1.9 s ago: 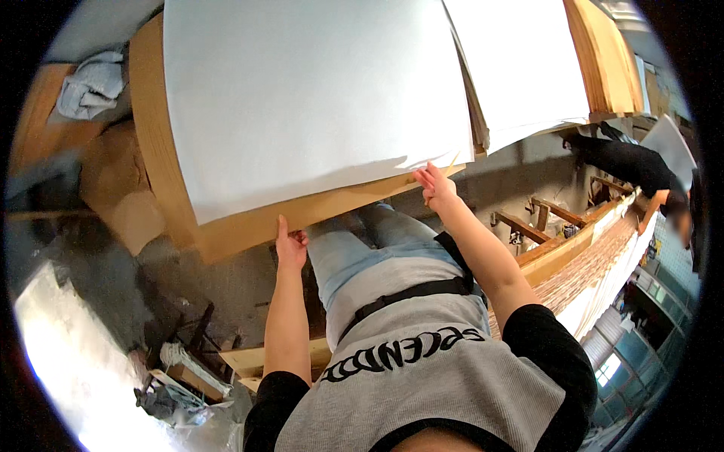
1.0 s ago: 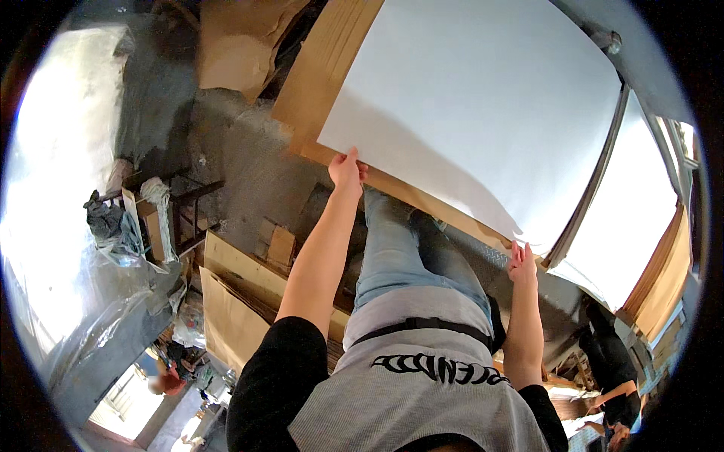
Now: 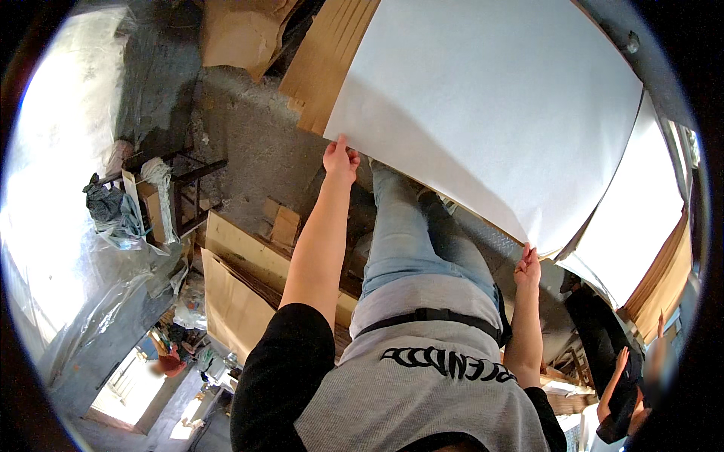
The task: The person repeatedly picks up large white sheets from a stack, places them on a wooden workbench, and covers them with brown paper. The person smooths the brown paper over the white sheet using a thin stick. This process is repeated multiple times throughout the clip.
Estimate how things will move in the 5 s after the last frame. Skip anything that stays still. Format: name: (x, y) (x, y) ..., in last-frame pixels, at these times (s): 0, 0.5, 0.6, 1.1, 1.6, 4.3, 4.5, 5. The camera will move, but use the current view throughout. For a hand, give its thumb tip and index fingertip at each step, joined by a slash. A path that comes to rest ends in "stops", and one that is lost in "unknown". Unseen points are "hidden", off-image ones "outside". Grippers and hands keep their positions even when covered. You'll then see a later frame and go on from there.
thin wooden stick: hidden hidden hidden (527, 259) (528, 254) hidden outside (383, 381)
large white sheet: (486, 113) (484, 123) (487, 127) (488, 116) (493, 119) hidden outside (414, 424)
bunch of brown paper sheets: (322, 96) (321, 95) (325, 90) (346, 31) outside outside outside (458, 433)
left hand: (342, 136)/(343, 145) (334, 132)/(337, 143) (336, 132)/(337, 141) (366, 137)/(372, 142) (359, 130)/(362, 140) outside outside (475, 411)/(474, 404)
right hand: (536, 249)/(531, 247) (532, 250)/(527, 249) (530, 251)/(524, 249) (525, 247)/(513, 249) (517, 243)/(512, 247) outside outside (386, 386)/(385, 375)

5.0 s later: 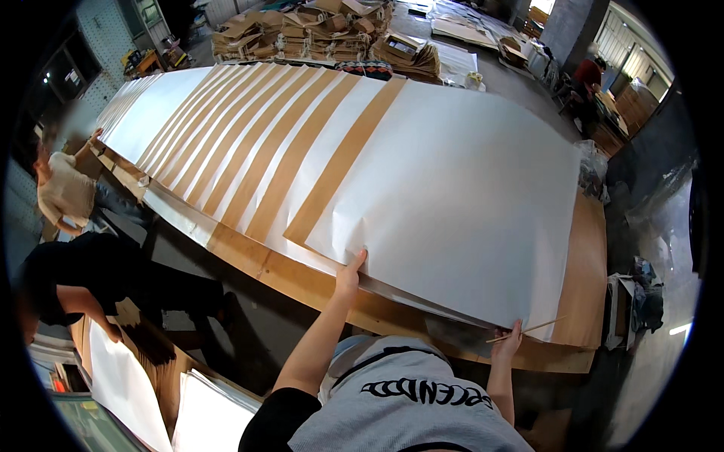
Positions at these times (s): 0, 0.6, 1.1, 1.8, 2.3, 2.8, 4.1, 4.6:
thin wooden stick: (526, 330) (518, 333) (522, 332) (526, 331) (521, 334) (516, 336) (508, 353) (498, 382)
large white sheet: (452, 203) (444, 203) (435, 208) (429, 213) (431, 211) (439, 227) (470, 232) (511, 244)
bunch of brown paper sheets: (345, 158) (315, 154) (301, 164) (295, 180) (299, 178) (347, 188) (518, 215) (518, 215)
left hand: (362, 252)/(356, 245) (355, 266)/(352, 255) (324, 260)/(325, 258) (297, 256)/(299, 267) (289, 256)/(297, 268) (349, 281)/(352, 274) (334, 282)/(336, 280) (439, 297)/(445, 291)
right hand: (522, 320)/(517, 319) (516, 323)/(513, 320) (520, 321)/(516, 318) (523, 321)/(519, 317) (520, 323)/(516, 318) (516, 325)/(512, 323) (500, 370)/(494, 377) (490, 393)/(484, 397)

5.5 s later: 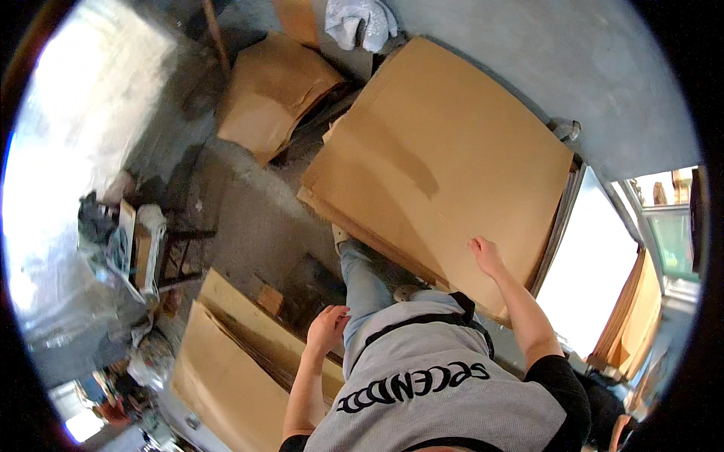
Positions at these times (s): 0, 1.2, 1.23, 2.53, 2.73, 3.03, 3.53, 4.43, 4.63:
thin wooden stick: hidden (429, 136) (429, 136) (420, 136) (404, 124) (413, 131) (453, 177) (489, 266) (479, 286)
bunch of brown paper sheets: (441, 169) (441, 169) (441, 169) (458, 171) (456, 174) (454, 172) (451, 185) (436, 208) (440, 205)
left hand: (349, 319)/(348, 312) (267, 219)/(269, 224) (265, 222)/(266, 228) (282, 208)/(286, 212) (297, 192)/(301, 198) (334, 162)/(337, 167) (356, 158)/(358, 163) (370, 230)/(370, 235) (364, 230)/(364, 235)
right hand: (471, 242)/(472, 243) (425, 144)/(425, 141) (428, 147)/(428, 144) (426, 148)/(425, 147) (416, 139)/(413, 137) (415, 143)/(418, 149) (458, 195)/(459, 188) (493, 282)/(492, 276) (482, 300)/(481, 295)

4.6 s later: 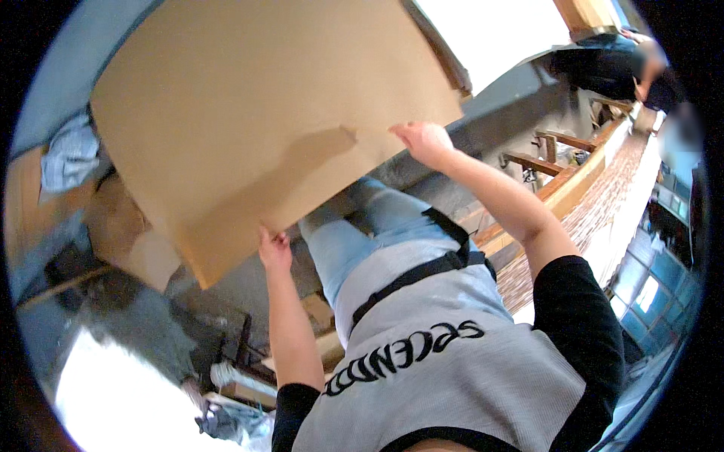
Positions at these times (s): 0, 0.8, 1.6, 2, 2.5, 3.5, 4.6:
thin wooden stick: (382, 129) (468, 62) (296, 163) (210, 235) (265, 216) hidden hidden
bunch of brown paper sheets: (271, 119) (283, 89) (227, 106) (171, 147) (165, 190) (177, 217) (189, 220)
large white sheet: (492, 34) (492, 34) (351, 9) (246, 100) (253, 99) (268, 112) (287, 121)
left hand: (260, 228)/(267, 225) (251, 238)/(259, 238) (279, 222)/(290, 221) (279, 215)/(291, 212) (283, 220)/(292, 219) (278, 226)/(285, 226) (247, 247)/(255, 245)
right hand: (401, 136)/(396, 130) (468, 72)/(471, 75) (305, 61)/(301, 47) (231, 229)/(233, 220) (287, 218)/(303, 217) (431, 97)/(429, 103) (462, 121)/(460, 126)

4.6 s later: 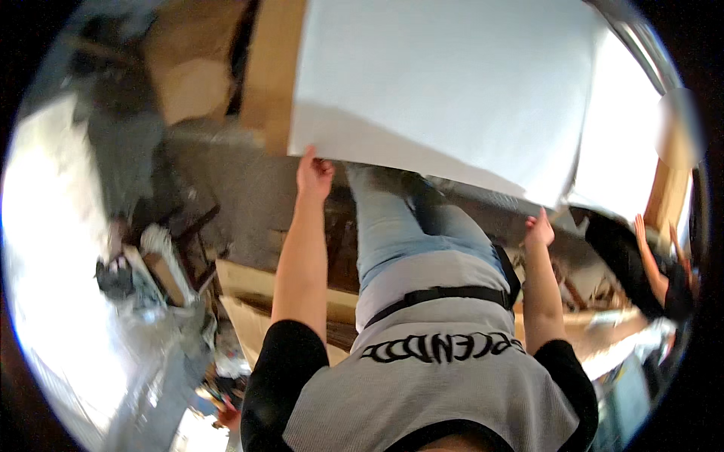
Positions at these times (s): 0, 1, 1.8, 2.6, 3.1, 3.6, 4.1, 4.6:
thin wooden stick: hidden (510, 199) (584, 446) (467, 420) (404, 391) (416, 356) (412, 354) (410, 352)
bunch of brown paper sheets: (281, 79) outside (686, 285) outside (525, 428) (530, 408) (532, 405) (536, 401)
large white sheet: (447, 90) (479, 65) hidden outside (464, 422) (467, 395) (465, 393) (479, 391)
left hand: (310, 149)/(317, 153) (313, 114)/(323, 122) unknown
right hand: (544, 208)/(537, 211) (506, 185)/(496, 194) (595, 440)/(602, 430) outside (414, 396)/(406, 386) (415, 367)/(409, 358) (412, 364)/(406, 356) (409, 366)/(401, 357)

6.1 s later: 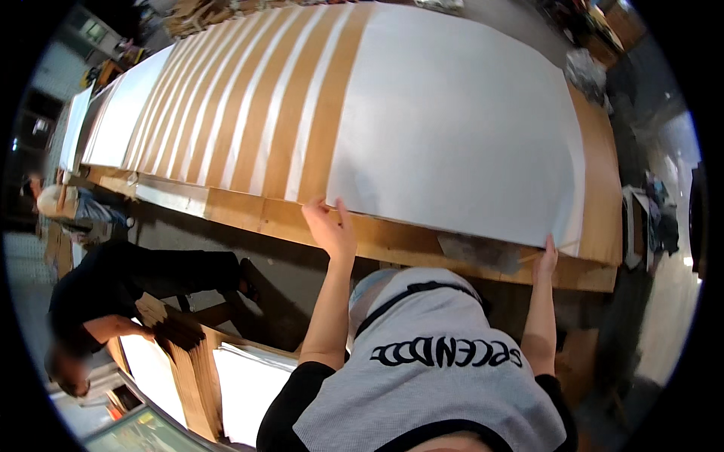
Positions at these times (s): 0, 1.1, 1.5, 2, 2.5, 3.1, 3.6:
thin wooden stick: (545, 252) (566, 255) (550, 248) (553, 246) (537, 370) (513, 406) (518, 418)
bunch of brown paper sheets: (330, 102) (367, 94) (373, 84) (385, 97) hidden hidden hidden
large white sheet: (452, 130) (490, 147) (508, 148) (533, 164) (603, 234) hidden hidden
left hand: (343, 200)/(331, 200) (396, 221)/(399, 215) (391, 223)/(396, 217) (403, 217)/(404, 214) (555, 306)/(555, 306) (569, 319)/(566, 317) (591, 309)/(590, 308)
right hand: (551, 234)/(548, 230) (557, 246)/(551, 252) (550, 245)/(541, 252) (548, 259)/(538, 267) (529, 376)/(524, 374) (508, 408)/(508, 408) (519, 417)/(517, 417)

